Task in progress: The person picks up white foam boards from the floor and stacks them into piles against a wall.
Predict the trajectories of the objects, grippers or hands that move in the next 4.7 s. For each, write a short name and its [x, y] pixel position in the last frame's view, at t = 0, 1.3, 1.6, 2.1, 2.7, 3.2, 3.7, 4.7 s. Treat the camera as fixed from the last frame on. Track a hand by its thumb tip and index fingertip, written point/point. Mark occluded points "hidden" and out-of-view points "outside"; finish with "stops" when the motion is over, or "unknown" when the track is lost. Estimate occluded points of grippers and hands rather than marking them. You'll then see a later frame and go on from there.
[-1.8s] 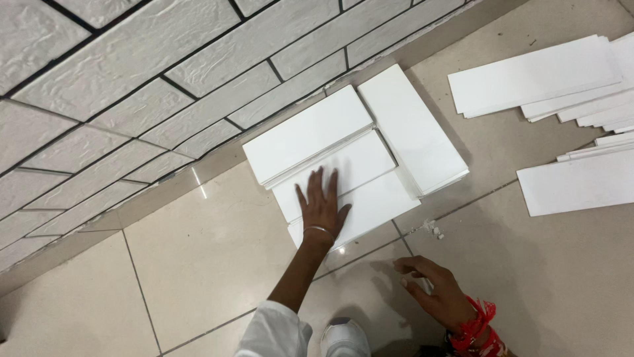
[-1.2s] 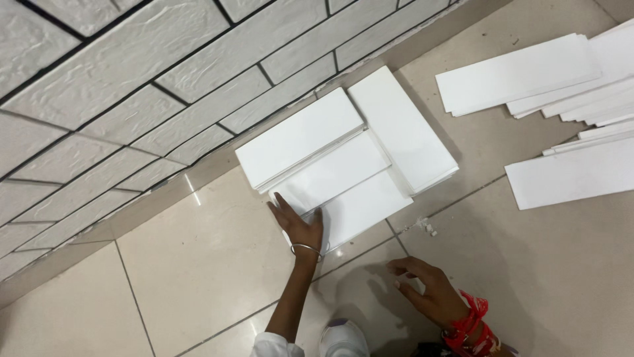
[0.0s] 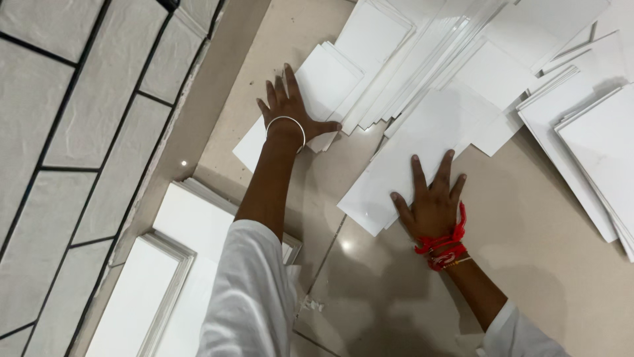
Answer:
bundle of white foam boards: [295, 109] [392, 174] [395, 209] [417, 263] [410, 235] [412, 255] [429, 314] [355, 338]
left hand: [337, 132]/[284, 68] [429, 182]/[394, 122] [437, 220]/[413, 157] [466, 283]/[420, 210] [436, 269]/[371, 213] [436, 278]/[367, 221] [461, 342]/[355, 285] [399, 329]/[291, 291]
right hand: [391, 192]/[418, 157] [426, 193]/[450, 165] [437, 234]/[455, 202] [481, 255]/[480, 232] [480, 209]/[507, 185] [489, 223]/[517, 187] [474, 306]/[445, 268] outside/[424, 330]

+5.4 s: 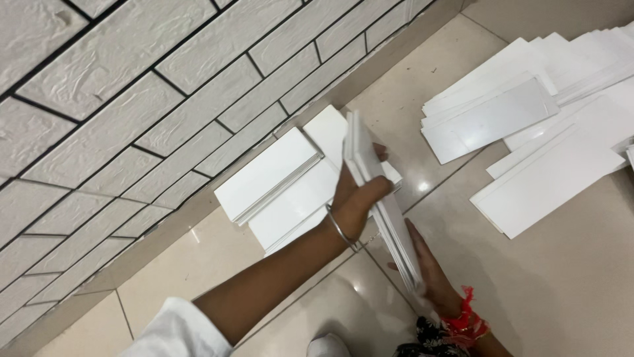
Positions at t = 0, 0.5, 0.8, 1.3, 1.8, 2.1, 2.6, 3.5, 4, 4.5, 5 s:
bundle of white foam boards: [381, 203] [317, 253] [296, 232] [298, 216] [297, 205] stops
bundle of white foam boards: [548, 181] [548, 181] [548, 181] [548, 181] [548, 181] [548, 181] [548, 181] [505, 197] [494, 206] [514, 212] [490, 241]
left hand: [386, 187]/[369, 137] [280, 266]/[286, 255] [276, 252]/[281, 247] [286, 238]/[300, 244] [294, 241]/[303, 241] [304, 234]/[311, 231] [346, 217]/[344, 212] [511, 174]/[492, 146] [527, 166]/[501, 148] [553, 173]/[514, 138] [500, 220]/[475, 193]
right hand: [416, 282]/[410, 221] [373, 246]/[374, 221] [350, 223]/[351, 205] [352, 234]/[346, 231] [357, 238]/[351, 236] [359, 242]/[352, 240] [429, 230]/[422, 224] [516, 198]/[553, 180] [526, 196]/[545, 185] [542, 187]/[552, 181] [515, 228]/[529, 224]

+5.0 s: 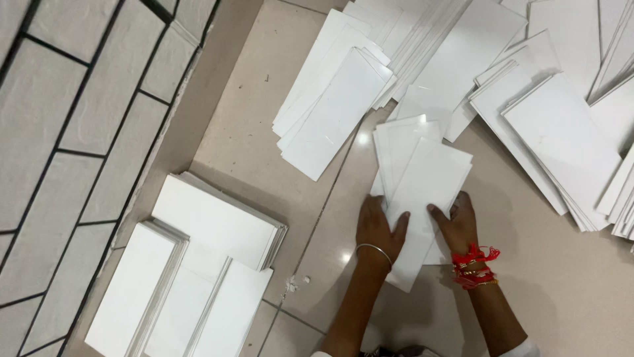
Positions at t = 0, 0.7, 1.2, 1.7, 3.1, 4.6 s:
bundle of white foam boards: [420, 203] [400, 202] [403, 223] [413, 250] [217, 277] [188, 296]
left hand: [408, 214]/[375, 192] [387, 229]/[371, 218] [403, 269]/[348, 224] [369, 275]/[337, 234] [221, 330]/[170, 294] [232, 281]/[213, 248]
right hand: [429, 205]/[442, 192] [413, 229]/[411, 209] [395, 255]/[402, 228] [392, 275]/[392, 250] [292, 310]/[286, 296] [319, 287]/[314, 279]

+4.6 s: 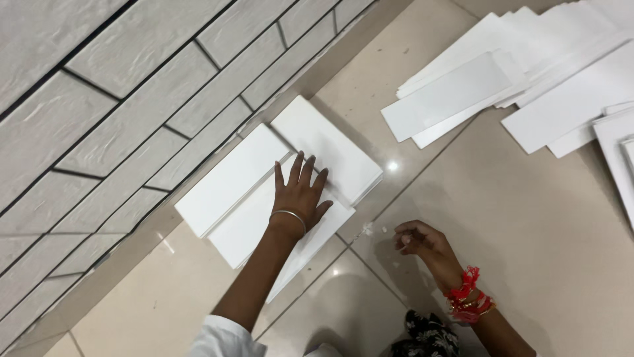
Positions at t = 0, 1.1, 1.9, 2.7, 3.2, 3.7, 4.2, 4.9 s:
bundle of white foam boards: [448, 96] [438, 104] [465, 166] [512, 200] [393, 221] [304, 264] [304, 244] [305, 236]
left hand: [329, 204]/[323, 171] [453, 133]/[434, 72] [471, 195]/[447, 147] [522, 229]/[463, 169] [384, 268]/[385, 186] [322, 295]/[290, 242] [321, 261]/[298, 230] [276, 278]/[253, 283]
right hand: [404, 237]/[396, 232] [469, 152]/[464, 145] [503, 192]/[494, 185] [505, 204]/[510, 197] [439, 220]/[442, 195] [392, 257]/[386, 243] [376, 259]/[370, 252] [371, 262]/[364, 256]

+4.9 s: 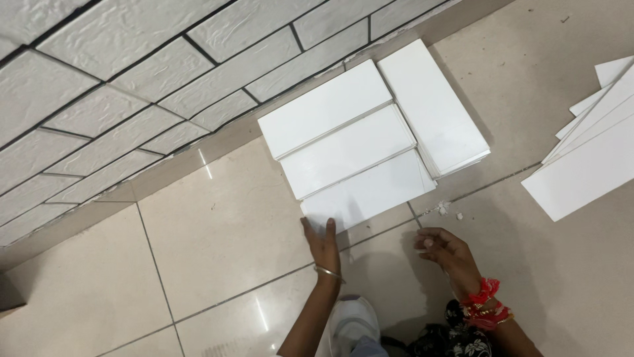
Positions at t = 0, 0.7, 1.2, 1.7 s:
left hand: [329, 220]/[301, 218] [378, 236]/[351, 191] [391, 215]/[373, 165] [392, 213]/[374, 164]
right hand: [427, 241]/[419, 233] [453, 226]/[449, 209] [469, 138]/[470, 128] [463, 150]/[475, 127]

